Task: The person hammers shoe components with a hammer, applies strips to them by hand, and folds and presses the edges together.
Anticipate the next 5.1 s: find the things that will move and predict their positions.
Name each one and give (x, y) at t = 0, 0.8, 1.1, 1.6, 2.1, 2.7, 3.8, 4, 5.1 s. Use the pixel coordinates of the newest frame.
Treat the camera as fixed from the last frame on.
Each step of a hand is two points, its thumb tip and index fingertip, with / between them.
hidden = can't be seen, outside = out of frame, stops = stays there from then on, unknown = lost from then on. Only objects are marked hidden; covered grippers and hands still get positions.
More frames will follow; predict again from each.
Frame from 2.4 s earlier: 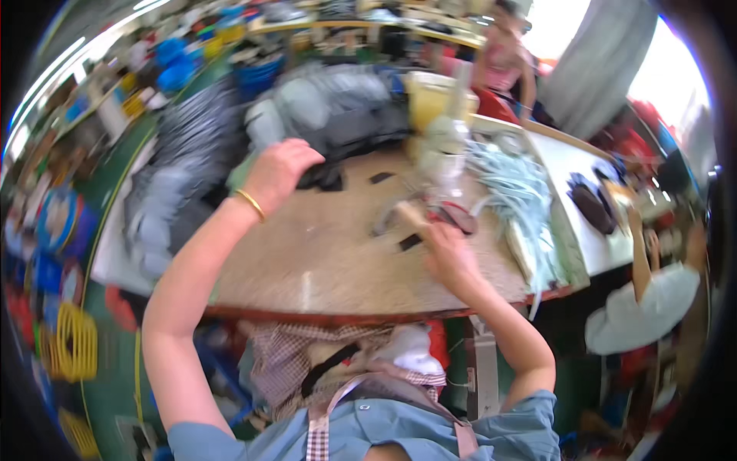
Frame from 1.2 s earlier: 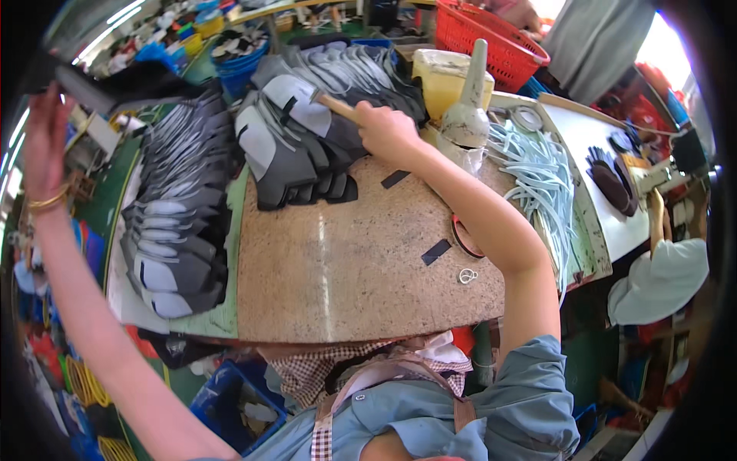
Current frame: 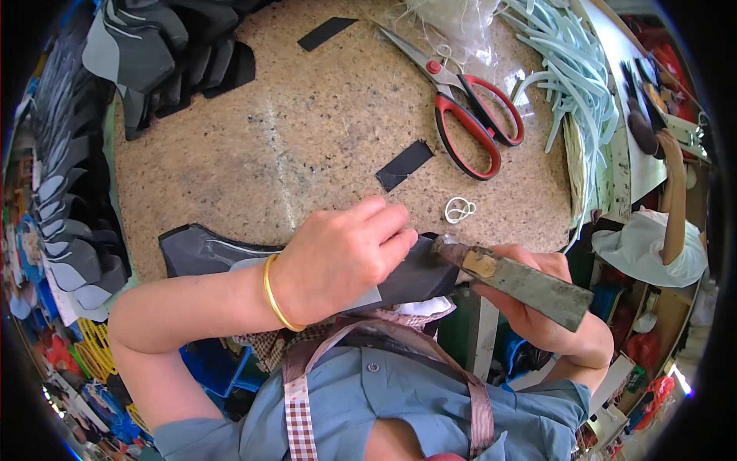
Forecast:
wooden-handled hammer: (497, 273) (456, 280) (440, 287) (419, 307) (328, 313) (326, 301) (268, 287) (247, 131) (279, 119)
black and grey shoe upper: (334, 271) (294, 274) (312, 283) (304, 289) (279, 290) (267, 306) (250, 314) (286, 288) (260, 295)
left hand: (391, 257)/(408, 236) (361, 271)/(377, 252) (332, 281)/(346, 257) (297, 280)/(307, 265) (244, 284)/(259, 268) (225, 289)/(233, 278) (214, 316)/(198, 289) (264, 343)/(260, 313) (239, 289)/(231, 277)
right hand: (476, 295)/(478, 261) (453, 302)/(456, 275) (440, 310)/(437, 280) (396, 312)/(394, 275) (336, 329)/(307, 284) (312, 329)/(303, 297) (263, 296)/(247, 278) (232, 156)/(239, 125) (356, 281)/(353, 261)

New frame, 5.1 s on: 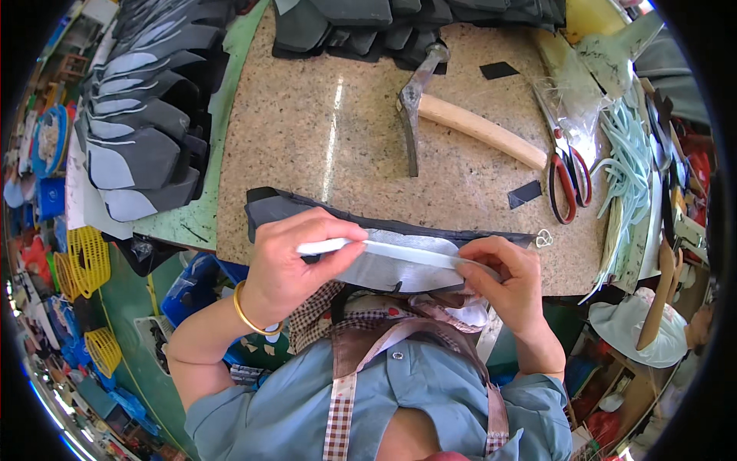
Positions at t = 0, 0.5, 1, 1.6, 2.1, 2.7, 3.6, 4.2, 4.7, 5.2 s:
black and grey shoe upper: (386, 258) (393, 258) (403, 258) (376, 254) (382, 256) (397, 260) (356, 247) (381, 240) (406, 212) (401, 237)
pale blue strip: (397, 252) (411, 240) (415, 243) (383, 237) (388, 242) (409, 244) (367, 232) (368, 215) (424, 220) (480, 245)
left hand: (359, 247)/(362, 233) (341, 238)/(374, 223) (342, 247)/(393, 234) (338, 250)/(342, 214) (337, 236)/(338, 224) (321, 246)/(385, 233) (307, 224)/(304, 200) (337, 280)/(361, 261) (418, 198)/(415, 162) (400, 280)/(413, 246)
right hand: (457, 272)/(460, 254) (475, 254)/(481, 242) (491, 246)/(507, 243) (453, 259)/(447, 230) (468, 254)/(471, 244) (489, 252)/(497, 241) (405, 289)/(393, 257) (441, 274)/(423, 222) (411, 286)/(417, 248) (462, 300)/(460, 277)

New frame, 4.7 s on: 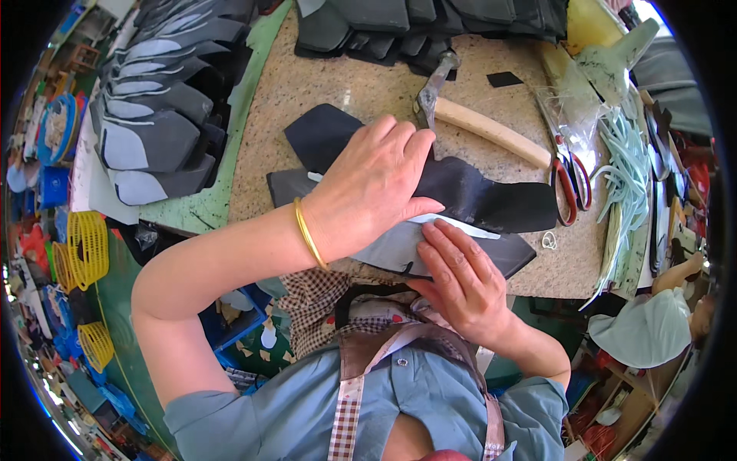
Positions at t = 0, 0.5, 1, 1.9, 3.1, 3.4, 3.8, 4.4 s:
black and grey shoe upper: (417, 207) (408, 235) (417, 239) (405, 252) (375, 232) (384, 244) (387, 243) (389, 255)
pale blue strip: (432, 219) (486, 244) hidden hidden hidden hidden hidden hidden
left hand: (428, 195)/(426, 160) (407, 276)/(422, 242) (405, 257)/(444, 216) (425, 290)/(417, 283) (315, 181)/(341, 163) (292, 202)/(318, 200) (324, 284)/(350, 227) (374, 301)/(393, 275)
right hand: (417, 284)/(425, 244) (468, 298)/(467, 273) (497, 263)/(493, 232) (499, 287)/(495, 267) (383, 270)/(361, 217) (368, 280)/(354, 230) (420, 284)/(412, 252) (430, 305)/(414, 274)

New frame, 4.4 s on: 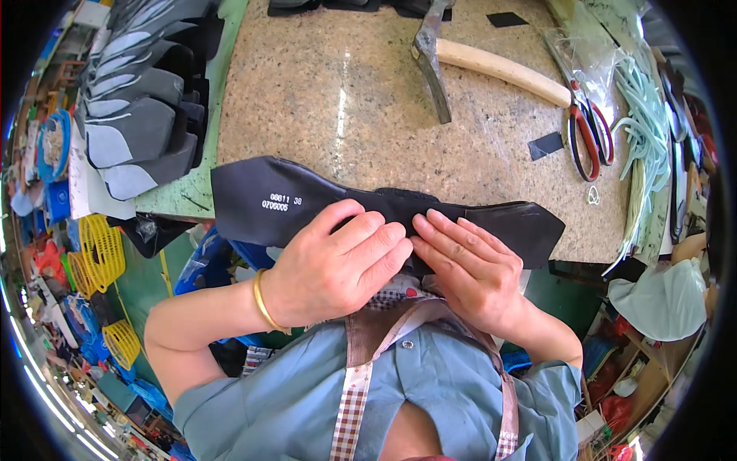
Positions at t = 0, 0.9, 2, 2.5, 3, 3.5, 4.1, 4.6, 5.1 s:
wooden-handled hammer: (472, 61) (472, 61) (472, 61) (472, 61) (472, 61) (472, 61) (472, 61) (457, 47) (597, 280)
black and grey shoe upper: (391, 219) (390, 220) (392, 271) stops
black and grey shoe upper: hidden hidden hidden outside outside outside outside (402, 203) (434, 226)
left hand: (378, 271)/(396, 241) (381, 271)/(391, 252) outside outside unknown
right hand: (441, 272)/(421, 239) (432, 283)/(411, 249) outside outside outside unknown

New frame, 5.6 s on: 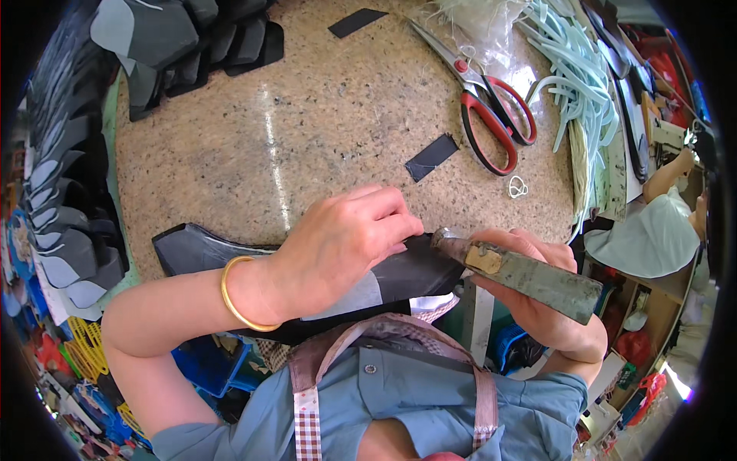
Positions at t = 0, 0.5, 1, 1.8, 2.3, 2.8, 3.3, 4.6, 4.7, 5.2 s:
wooden-handled hammer: (501, 265) (485, 271) (506, 277) (397, 318) (377, 337) (330, 334) (455, 317) (290, 319) (290, 240) (351, 89)
black and grey shoe upper: (328, 277) (301, 270) (300, 271) (309, 296) (294, 306) (268, 309) (308, 294) (308, 278) (320, 296) (336, 270)
left hand: (398, 248)/(413, 230) (388, 261)/(403, 244) (375, 271)/(386, 250) (308, 290)/(320, 268) (278, 303)/(289, 282) (242, 300)/(247, 280) (286, 299)/(298, 285) (251, 313)/(241, 287) (287, 331)/(285, 294) (294, 320)/(329, 290)
right hand: (480, 279)/(474, 233) (474, 278)/(463, 231) (461, 276)/(455, 236) (393, 311)/(378, 260) (369, 324)/(351, 277) (331, 330)/(294, 289) (377, 320)/(364, 279) (305, 317)/(261, 261) (290, 234)/(259, 178) (574, 87)/(576, 78)

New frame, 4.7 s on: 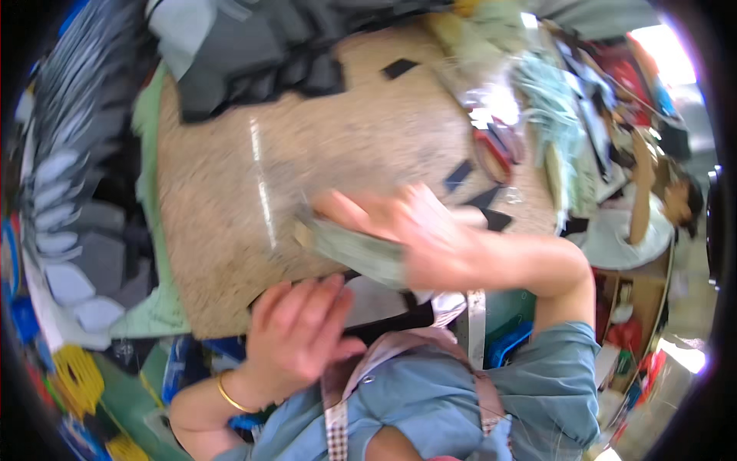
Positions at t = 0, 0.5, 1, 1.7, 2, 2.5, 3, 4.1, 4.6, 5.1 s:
wooden-handled hammer: (357, 244) (395, 122) stops
black and grey shoe upper: (380, 294) (387, 272) (382, 263) (380, 280) (376, 281) (344, 285) (336, 285) (358, 274) (359, 274) (364, 280)
pale blue strip: hidden hidden (377, 288) (381, 272) (383, 273) (344, 274) (343, 273) (431, 249) hidden hidden
left hand: (350, 332)/(354, 294) (350, 324)/(391, 285) (364, 275)/(364, 277) (327, 290)/(369, 269) (329, 290)/(367, 264) (314, 283)/(283, 242) (267, 271)/(247, 254) (363, 307)/(351, 294) (362, 304)/(384, 258) (366, 307)/(387, 273)
right hand: (351, 241)/(323, 192) (546, 113)/(547, 106) (433, 285)/(435, 260) (450, 258)/(453, 246) (446, 244)/(458, 232) (381, 300)/(365, 287) (384, 303)/(367, 287) (388, 307)/(382, 283) (450, 257)/(438, 233) (455, 276)/(445, 259)

